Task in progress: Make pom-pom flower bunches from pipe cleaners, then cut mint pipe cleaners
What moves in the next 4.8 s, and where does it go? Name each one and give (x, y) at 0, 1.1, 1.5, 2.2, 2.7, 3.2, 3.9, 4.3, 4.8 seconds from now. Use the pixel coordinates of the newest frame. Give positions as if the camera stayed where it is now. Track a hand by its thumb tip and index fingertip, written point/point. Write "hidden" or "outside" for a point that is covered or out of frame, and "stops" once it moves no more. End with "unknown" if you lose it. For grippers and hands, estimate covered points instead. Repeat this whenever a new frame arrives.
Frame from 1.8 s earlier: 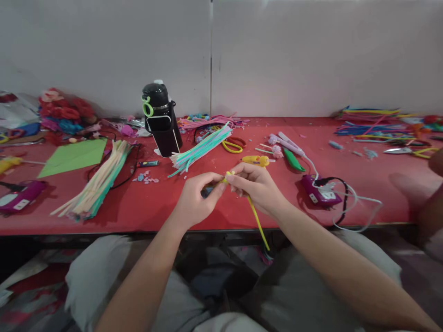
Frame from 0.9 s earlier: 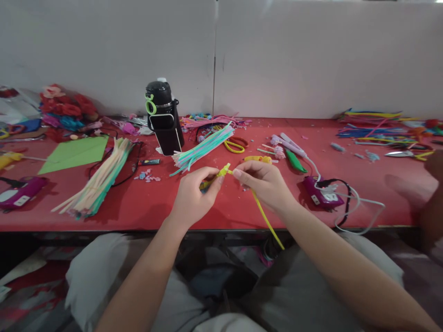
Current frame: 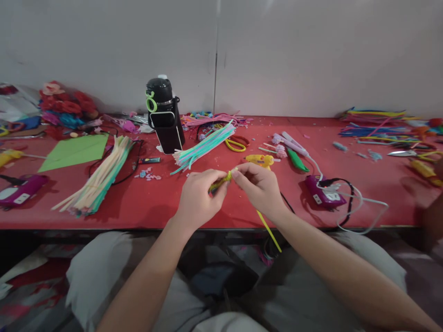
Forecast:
blue pom-pom flower bunch with yellow stem: (219, 183) (224, 175) (220, 185) (223, 199) (217, 186) (223, 200) (217, 184) (222, 195) (227, 202)
yellow pipe cleaner: (260, 215) (280, 227) (268, 215) (234, 189) (233, 183) (288, 178) (234, 180) (256, 175) (284, 168)
left hand: (227, 182)/(229, 182) (225, 179)/(231, 175) (232, 184)/(232, 182) (231, 200)/(231, 206) (230, 188)/(229, 192) (236, 205)/(232, 212) (230, 185)/(229, 187) (239, 196)/(234, 200) (230, 204)/(228, 211)
right hand: (232, 171)/(232, 179) (231, 177)/(232, 179) (229, 179)/(237, 179) (238, 187)/(240, 191) (237, 190)/(233, 196) (239, 192)/(237, 198) (239, 187)/(232, 193) (235, 201)/(241, 206) (236, 189)/(239, 195)

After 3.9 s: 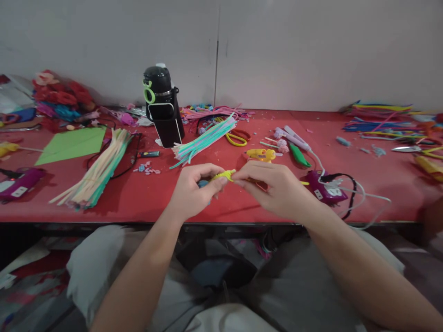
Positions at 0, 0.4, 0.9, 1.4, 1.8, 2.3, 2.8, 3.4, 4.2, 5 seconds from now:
blue pom-pom flower bunch with yellow stem: (217, 178) (221, 189) (227, 196) (219, 181) (220, 178) (218, 177) (227, 179) (229, 185) (225, 193) (226, 194)
yellow pipe cleaner: (234, 173) (257, 168) (286, 162) (292, 177) (296, 176) hidden hidden (310, 189) (289, 167) (234, 185)
left hand: (230, 178)/(229, 181) (239, 189)/(234, 194) (230, 198)/(228, 206) (222, 183)/(226, 182) (228, 179)/(229, 176) (224, 179)/(228, 175) (232, 182)/(232, 184) (227, 186)/(226, 189) (229, 195)/(227, 199) (228, 193)/(228, 199)
right hand: (240, 181)/(232, 187) (235, 195)/(240, 200) (236, 183)/(239, 189) (241, 184)/(231, 191) (243, 179)/(238, 185) (229, 185)/(230, 184) (236, 190)/(240, 192) (241, 188)/(238, 196) (240, 183)/(237, 189) (240, 182)/(238, 188)

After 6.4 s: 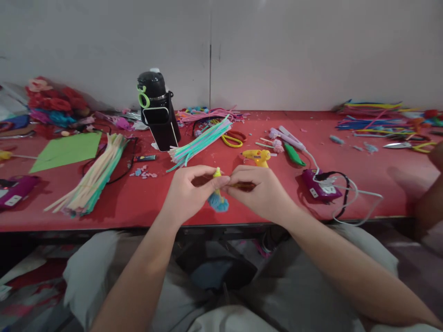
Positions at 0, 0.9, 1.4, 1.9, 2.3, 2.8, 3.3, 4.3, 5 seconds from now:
blue pom-pom flower bunch with yellow stem: (219, 192) (223, 202) (216, 200) (222, 197) (225, 194) (220, 197) (220, 202) (219, 192) (218, 185)
left hand: (232, 180)/(225, 180) (219, 175)/(216, 169) (226, 179)/(219, 173) (222, 184)/(225, 171) (220, 178)/(220, 168) (223, 180)/(218, 169) (221, 180)/(220, 169) (221, 179)/(220, 169) (224, 178)/(219, 166)

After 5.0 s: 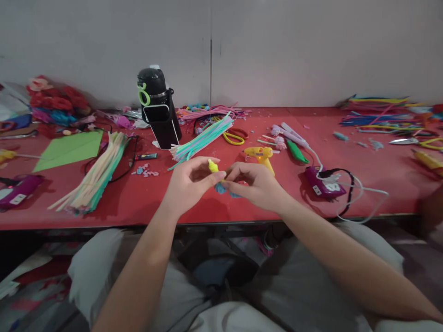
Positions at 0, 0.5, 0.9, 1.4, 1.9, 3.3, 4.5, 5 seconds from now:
blue pom-pom flower bunch with yellow stem: (220, 183) (224, 187) (228, 195) (226, 191) (227, 193) (219, 198) (222, 195) (225, 165)
left hand: (226, 175)/(220, 163) (226, 176)/(220, 165) (227, 177)/(222, 165) (223, 174)/(219, 163) (227, 177)/(223, 165) (227, 175)/(220, 187) (228, 174)/(223, 183) (212, 166)/(207, 169)
right hand: (222, 185)/(229, 187) (225, 188)/(228, 186) (226, 189)/(228, 188) (225, 185)/(228, 185) (225, 182)/(229, 187) (224, 183)/(225, 186) (228, 169)/(237, 176) (231, 178)/(225, 161)

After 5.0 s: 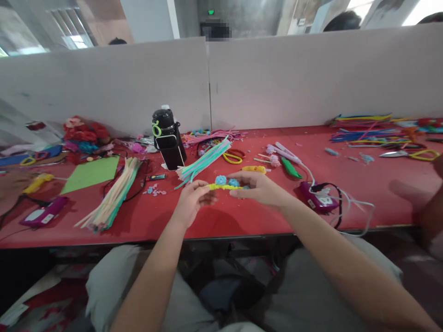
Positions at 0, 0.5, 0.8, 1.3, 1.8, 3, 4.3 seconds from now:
blue pom-pom flower bunch with yellow stem: (224, 184) (223, 184) (222, 183) (232, 187) (230, 188) (229, 186) (224, 193)
left hand: (213, 186)/(210, 188) (225, 192)/(222, 191) (222, 191)/(219, 193) (231, 195)/(229, 194) (229, 191)/(225, 191) (230, 196)/(224, 187) (222, 191)/(222, 193)
right hand: (230, 195)/(225, 180) (232, 179)/(233, 174) (232, 180)/(233, 175) (231, 187)/(229, 182) (231, 186)/(230, 180) (227, 193)/(227, 192) (223, 195)/(229, 200)

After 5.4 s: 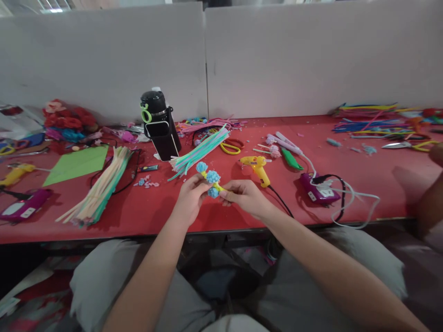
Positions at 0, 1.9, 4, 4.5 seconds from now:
blue pom-pom flower bunch with yellow stem: (212, 181) (349, 146) (349, 146) (328, 147)
left hand: (215, 181)/(213, 178) (203, 204)/(207, 186) (176, 156)/(205, 143) (175, 167)/(171, 155)

